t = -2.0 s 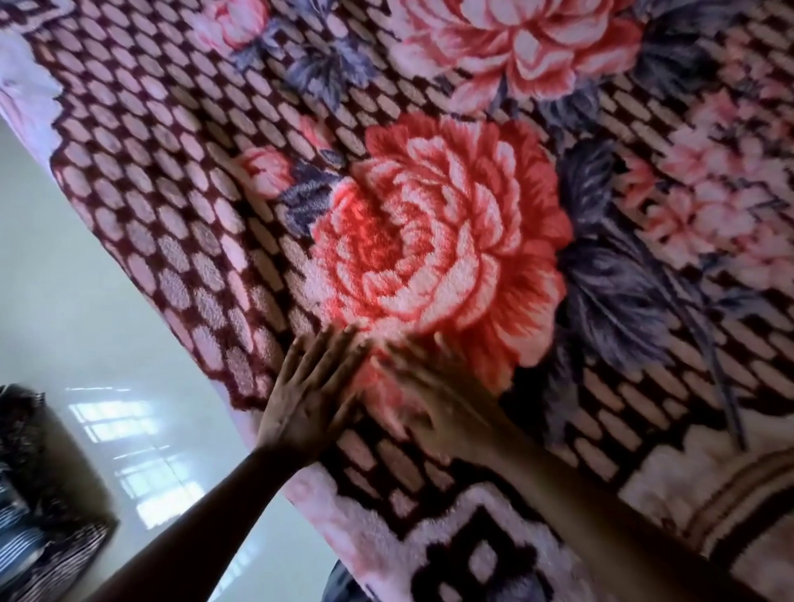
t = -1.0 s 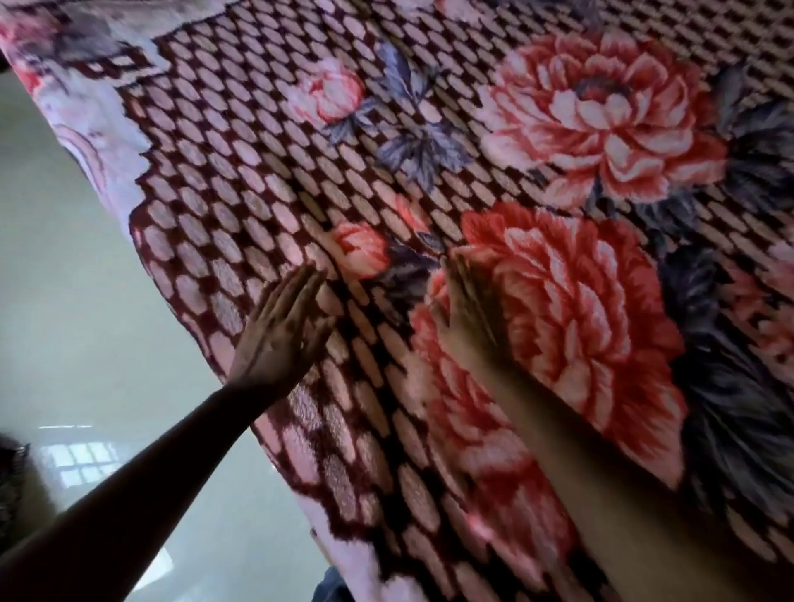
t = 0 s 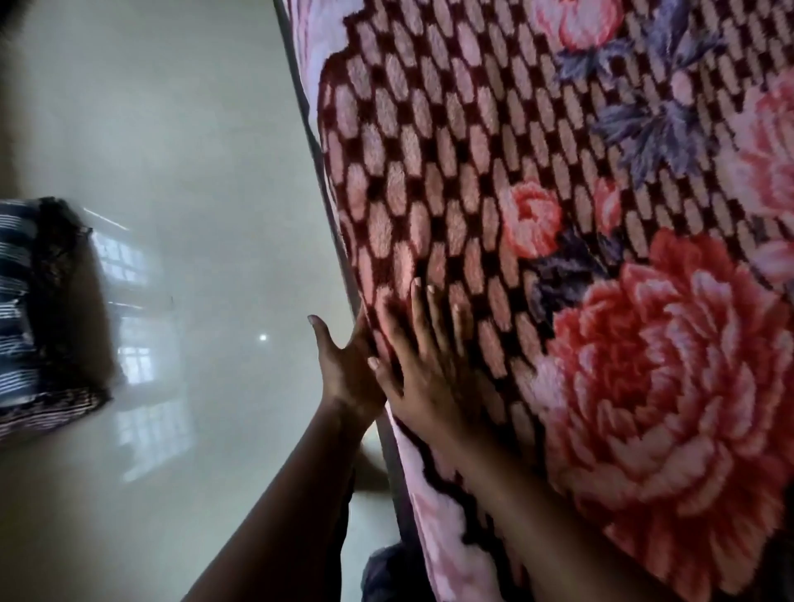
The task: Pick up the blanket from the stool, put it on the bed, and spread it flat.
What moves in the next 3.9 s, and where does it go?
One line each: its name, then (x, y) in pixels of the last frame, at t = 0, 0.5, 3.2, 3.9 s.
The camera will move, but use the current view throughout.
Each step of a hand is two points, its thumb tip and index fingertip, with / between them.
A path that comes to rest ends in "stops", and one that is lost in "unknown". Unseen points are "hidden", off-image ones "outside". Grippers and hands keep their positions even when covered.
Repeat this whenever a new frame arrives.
pink and maroon floral blanket: (583, 261) (593, 264) (585, 130) (585, 130)
left hand: (318, 306)/(388, 292) (337, 337)/(398, 324) (420, 156)/(458, 132) (575, 58)/(577, 50)
right hand: (377, 353)/(392, 301) (464, 322)/(490, 283) (333, 199)/(363, 174) (695, 101)/(739, 106)

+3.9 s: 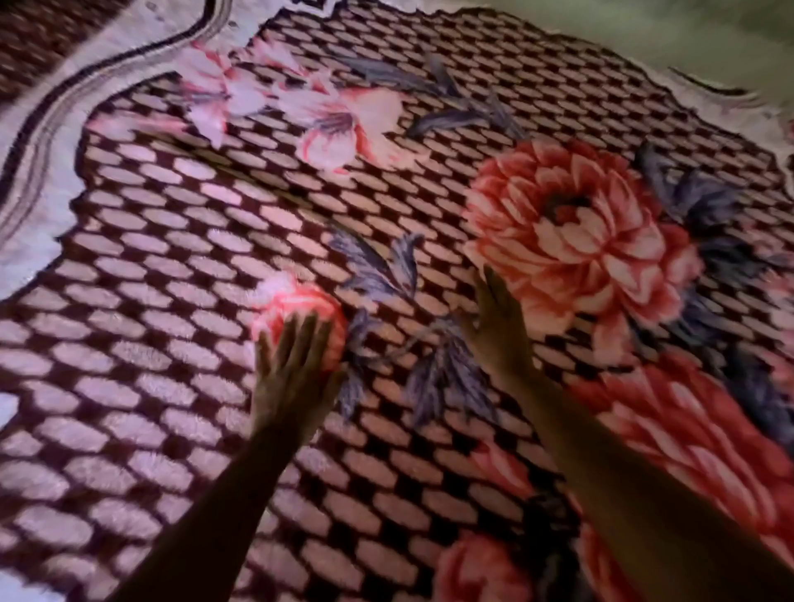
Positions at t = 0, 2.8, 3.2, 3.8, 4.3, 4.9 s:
pink and maroon floral blanket: (422, 298) hidden (13, 477) (39, 525) (39, 525) outside

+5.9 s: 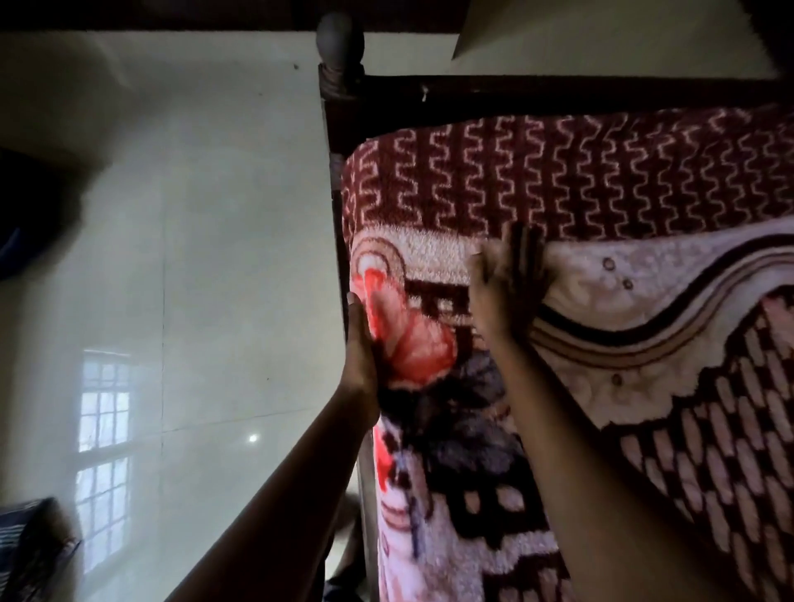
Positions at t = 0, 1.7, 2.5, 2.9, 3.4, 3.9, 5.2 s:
left hand: (353, 295)/(399, 298) outside unknown
right hand: (467, 253)/(505, 223) outside unknown

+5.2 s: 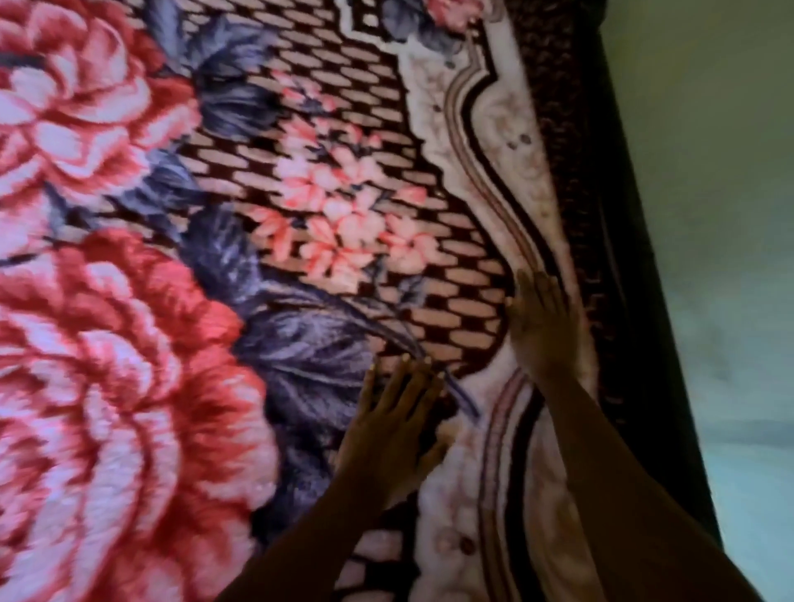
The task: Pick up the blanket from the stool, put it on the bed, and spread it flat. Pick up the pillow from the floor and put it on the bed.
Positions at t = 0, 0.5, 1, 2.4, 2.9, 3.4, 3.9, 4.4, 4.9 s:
left hand: (437, 438)/(428, 384) (448, 428)/(431, 379) (448, 426)/(434, 372) outside unknown
right hand: (516, 304)/(529, 288) (565, 335)/(605, 325) (490, 450)/(497, 412) outside unknown

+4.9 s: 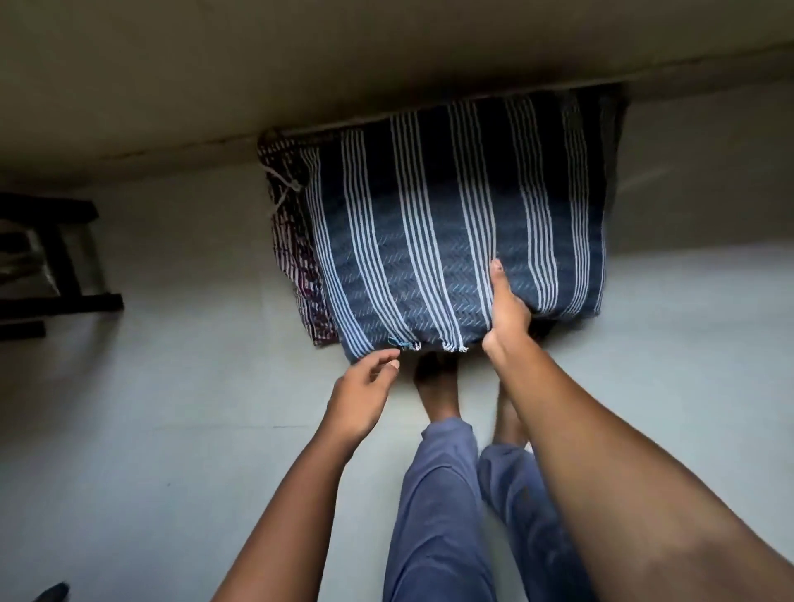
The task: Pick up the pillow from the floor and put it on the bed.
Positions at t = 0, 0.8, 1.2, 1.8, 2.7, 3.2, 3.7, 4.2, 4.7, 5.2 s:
navy pillow with white stripes: (457, 223) outside hidden hidden hidden outside outside outside outside outside
right hand: (486, 254)/(479, 291) outside unknown

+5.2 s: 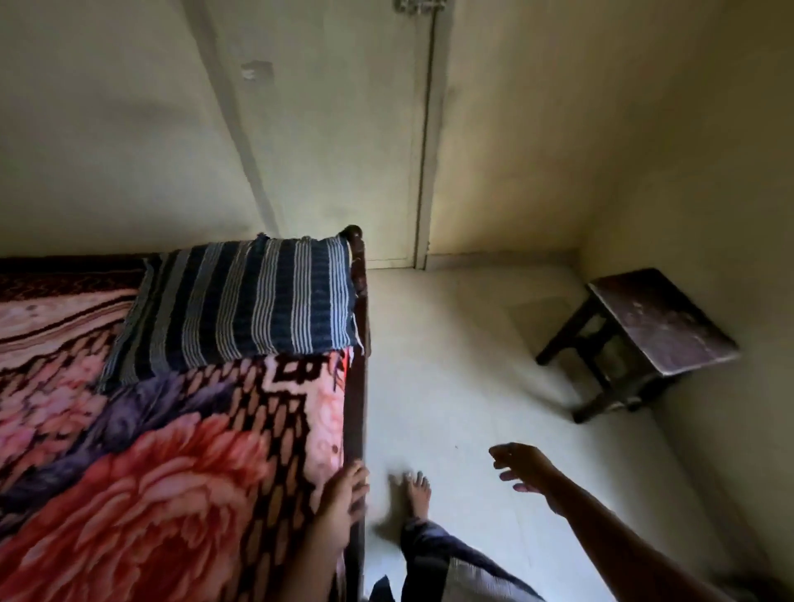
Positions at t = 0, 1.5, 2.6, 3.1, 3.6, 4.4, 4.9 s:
maroon and white patterned pillow: outside outside outside outside outside (600, 321) (501, 173)
left hand: (358, 465)/(367, 463) outside outside outside outside (573, 263)/(591, 246) (463, 137)/(461, 123)
right hand: (500, 455)/(493, 459) outside outside outside outside (666, 283)/(647, 253) (513, 134)/(500, 111)

